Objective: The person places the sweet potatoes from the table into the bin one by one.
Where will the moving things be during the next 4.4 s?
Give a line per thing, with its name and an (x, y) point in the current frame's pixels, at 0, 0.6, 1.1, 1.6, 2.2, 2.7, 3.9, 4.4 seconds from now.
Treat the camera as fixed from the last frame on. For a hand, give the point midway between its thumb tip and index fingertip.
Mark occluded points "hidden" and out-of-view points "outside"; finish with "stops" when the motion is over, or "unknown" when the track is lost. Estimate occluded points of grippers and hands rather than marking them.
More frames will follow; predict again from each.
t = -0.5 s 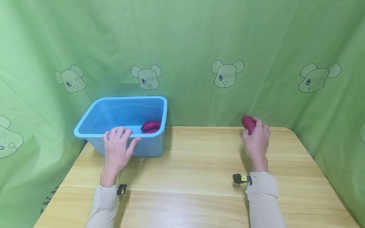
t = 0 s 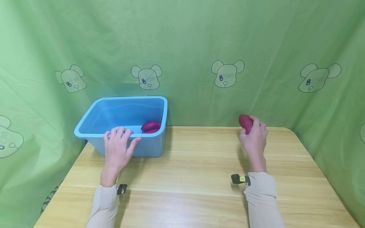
purple sweet potato: (247, 124) (244, 122) (241, 121) (238, 120) (236, 119) (234, 118) (221, 118) (213, 119)
right hand: (255, 122) (253, 121) (251, 121) (247, 120) (245, 118) (243, 117) (230, 117) (222, 119)

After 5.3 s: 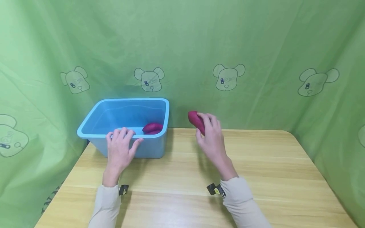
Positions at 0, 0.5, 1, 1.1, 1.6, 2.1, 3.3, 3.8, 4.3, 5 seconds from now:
purple sweet potato: (197, 122) (191, 120) (180, 118) (178, 119) (166, 118) (156, 116) (147, 123) hidden hidden hidden
right hand: (207, 122) (200, 120) (189, 119) (187, 119) (176, 119) (167, 117) (156, 121) (154, 123) (160, 123) unknown

